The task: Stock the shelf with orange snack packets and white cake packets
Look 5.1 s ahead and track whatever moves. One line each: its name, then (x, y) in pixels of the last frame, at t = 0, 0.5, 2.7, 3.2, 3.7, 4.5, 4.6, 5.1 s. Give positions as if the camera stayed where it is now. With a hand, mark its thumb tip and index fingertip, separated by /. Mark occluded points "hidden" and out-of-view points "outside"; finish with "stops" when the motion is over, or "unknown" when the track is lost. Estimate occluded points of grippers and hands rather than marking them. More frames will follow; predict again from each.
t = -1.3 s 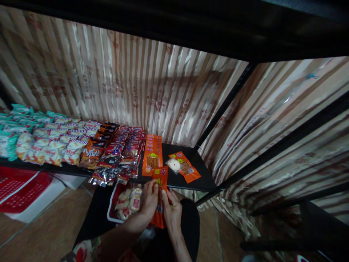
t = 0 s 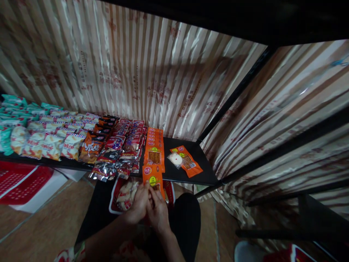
orange snack packet: (153, 183) (152, 190) (155, 171) (156, 167) (157, 164) stops
right hand: (147, 199)/(147, 186) (165, 189)/(166, 184) (164, 167)/(162, 166) (166, 163)/(163, 162) (166, 161)/(164, 159) stops

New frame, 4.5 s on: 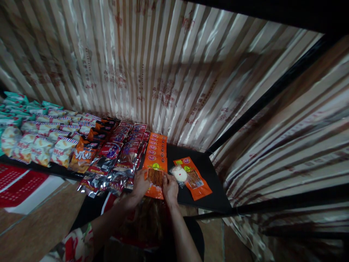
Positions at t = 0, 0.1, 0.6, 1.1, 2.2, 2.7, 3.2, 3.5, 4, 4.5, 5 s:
left hand: (148, 179)/(149, 171) (148, 180)/(150, 171) (162, 171)/(163, 162) (162, 172)/(162, 164) stops
right hand: (166, 176)/(164, 173) (166, 176)/(164, 173) (166, 176)/(163, 173) (165, 177)/(163, 174) (166, 174)/(165, 171) (166, 162)/(166, 158) (167, 161)/(165, 158) stops

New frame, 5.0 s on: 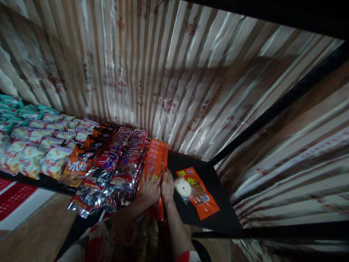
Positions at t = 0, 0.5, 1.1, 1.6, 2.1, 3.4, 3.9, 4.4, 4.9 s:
left hand: (161, 185)/(161, 175) (161, 185)/(161, 175) (160, 186)/(161, 175) (160, 186)/(161, 175) (161, 185)/(161, 175) (161, 183)/(160, 172) (158, 183)/(158, 170) (161, 187)/(161, 175) (166, 202)/(165, 188)
right hand: (167, 173)/(164, 169) (166, 173)/(165, 169) (166, 174)/(164, 169) (164, 176)/(163, 168) (166, 178)/(165, 171) (164, 179)/(161, 171) (159, 170)/(156, 163) (162, 176)/(159, 169) (166, 190)/(162, 184)

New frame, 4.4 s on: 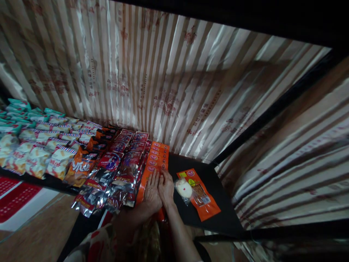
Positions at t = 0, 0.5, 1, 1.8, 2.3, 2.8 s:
left hand: (162, 189)/(162, 176) (167, 203)/(167, 189) (160, 192)/(161, 179) stops
right hand: (163, 177)/(160, 171) (167, 191)/(163, 185) (164, 177)/(159, 169) (149, 159)/(148, 155) (173, 166)/(173, 160) (206, 200)/(212, 196)

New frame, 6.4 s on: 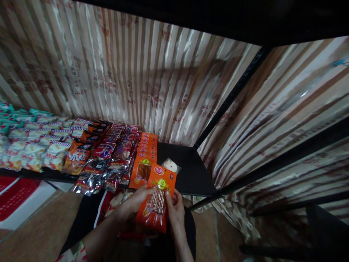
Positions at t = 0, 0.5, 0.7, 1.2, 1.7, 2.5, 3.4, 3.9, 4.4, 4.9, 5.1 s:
orange snack packet: (157, 199) (154, 201) (150, 198) (145, 194) (145, 185) (146, 179) stops
left hand: (158, 185)/(160, 189) (152, 188)/(152, 184) (148, 184)/(148, 182) (144, 179)/(142, 176) (139, 176)/(136, 170) (138, 178)/(138, 171) (148, 173)/(150, 166) (151, 169)/(152, 162) stops
right hand: (168, 193)/(171, 189) (163, 189)/(166, 185) (160, 189)/(161, 185) (155, 188)/(158, 180) (153, 180)/(159, 172) (152, 174)/(154, 170) (152, 173)/(153, 168) (152, 173)/(153, 169) (153, 175)/(153, 171) (154, 165)/(156, 162) (153, 165)/(155, 162)

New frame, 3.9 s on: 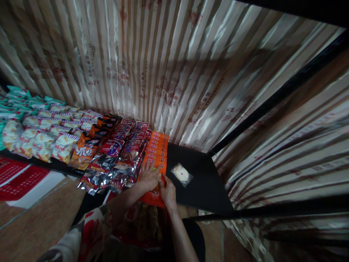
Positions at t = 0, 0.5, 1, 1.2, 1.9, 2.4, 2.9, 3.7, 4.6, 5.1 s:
red and white basket of cake packets: (140, 221) (140, 221) (140, 221) (140, 221) (140, 221) (140, 221) (140, 221) (140, 221) (131, 239) (130, 239)
left hand: (160, 174)/(161, 166) (160, 176)/(161, 166) (159, 176)/(160, 166) (159, 175)/(161, 167) (159, 176)/(160, 166) (160, 176)/(161, 166) (160, 176)/(161, 166) (148, 227)/(152, 226) (123, 249)/(127, 239) (124, 247)/(126, 241)
right hand: (161, 179)/(162, 174) (161, 181)/(162, 176) (163, 170)/(165, 166) (162, 170)/(164, 166) (163, 168)/(164, 165) (161, 178)/(163, 170) (162, 179)/(163, 172) (170, 193)/(169, 185) (142, 224)/(138, 223) (147, 225)/(145, 223)

